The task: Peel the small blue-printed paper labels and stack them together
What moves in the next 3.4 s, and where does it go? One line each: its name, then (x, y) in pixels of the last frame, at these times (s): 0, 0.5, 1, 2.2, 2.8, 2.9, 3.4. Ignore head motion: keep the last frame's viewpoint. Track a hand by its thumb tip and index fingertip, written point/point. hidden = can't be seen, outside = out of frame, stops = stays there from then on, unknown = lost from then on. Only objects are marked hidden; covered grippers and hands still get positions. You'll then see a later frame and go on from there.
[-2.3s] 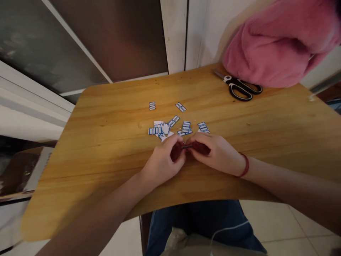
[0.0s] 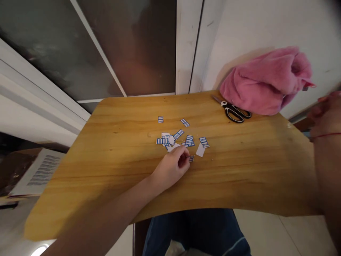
blue-printed paper label: hidden hidden hidden hidden (188, 152) (189, 152) (200, 131)
left hand: (186, 161)/(187, 161) (186, 161)/(188, 160) (186, 160)/(188, 160) (186, 156)/(186, 156) (188, 152)/(185, 153) (190, 152)/(187, 153) (186, 148)/(185, 149)

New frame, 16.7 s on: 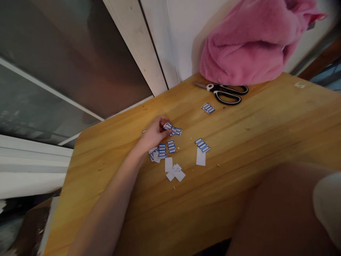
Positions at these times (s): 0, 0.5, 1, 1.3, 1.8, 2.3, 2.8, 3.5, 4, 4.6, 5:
small stack of blue-printed labels: (169, 128) (168, 128) (169, 161) (177, 166) (175, 165) (177, 165) (174, 165) (166, 163) (172, 167) stops
left hand: (171, 132)/(170, 123) (171, 131)/(169, 128) (170, 163)/(168, 162) (180, 167)/(178, 172) (176, 165)/(178, 168) (175, 165)/(178, 176) (172, 164)/(173, 166) (164, 160)/(164, 165) (166, 164)/(171, 158) (174, 168)/(172, 165) (172, 166)/(177, 160)

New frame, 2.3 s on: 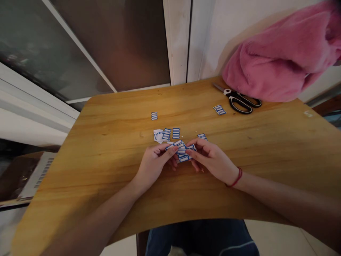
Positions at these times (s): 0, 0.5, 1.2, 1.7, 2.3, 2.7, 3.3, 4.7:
small stack of blue-printed labels: (180, 148) (177, 147) (170, 144) (175, 149) (175, 149) (177, 149) (174, 146) (181, 156)
blue four-panel paper label: hidden hidden (187, 157) (187, 158) (188, 157) (190, 156) (196, 151) (190, 170)
left hand: (179, 147)/(178, 158) (176, 145)/(175, 148) (170, 140)/(167, 145) (171, 144)/(176, 141) (177, 149)/(175, 147) (176, 147)/(180, 144) (177, 147)/(176, 143) (179, 158)/(182, 156)
right hand: (186, 151)/(186, 149) (187, 150)/(189, 151) (187, 151)/(189, 152) (186, 153)/(190, 152) (187, 149)/(190, 152) (190, 147)/(188, 149) (197, 139)/(189, 141) (189, 157)/(187, 152)

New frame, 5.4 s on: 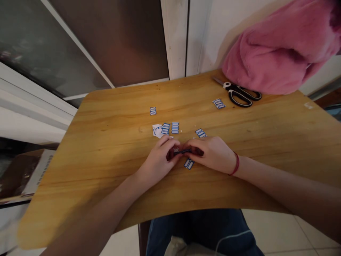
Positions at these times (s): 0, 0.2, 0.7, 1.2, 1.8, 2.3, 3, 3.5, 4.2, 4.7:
small stack of blue-printed labels: (182, 151) (182, 151) (182, 151) (202, 108) (207, 107) stops
white-backed blue-printed label: hidden hidden hidden (195, 146) (195, 146) (195, 146) (196, 145) (191, 132) (189, 125) (190, 133)
white-backed blue-printed label: hidden hidden hidden (169, 142) (169, 143) (168, 144) (170, 150) (171, 142) (174, 135) (170, 138)
left hand: (180, 153)/(182, 150) (180, 152)/(182, 149) (180, 154)/(182, 155) (174, 144)/(174, 133) (177, 150)/(184, 147) (173, 146)/(176, 142) (175, 152)/(174, 151) (172, 143)/(174, 144) (170, 139)/(169, 135) (166, 136)/(166, 136)
right hand: (186, 153)/(184, 149) (187, 153)/(185, 149) (188, 153)/(186, 150) (207, 111)/(208, 113) (209, 107)/(212, 109) (207, 110)/(207, 110) (194, 151)/(197, 139) (197, 137)/(196, 138) (195, 131)/(195, 128) (194, 133)/(193, 133)

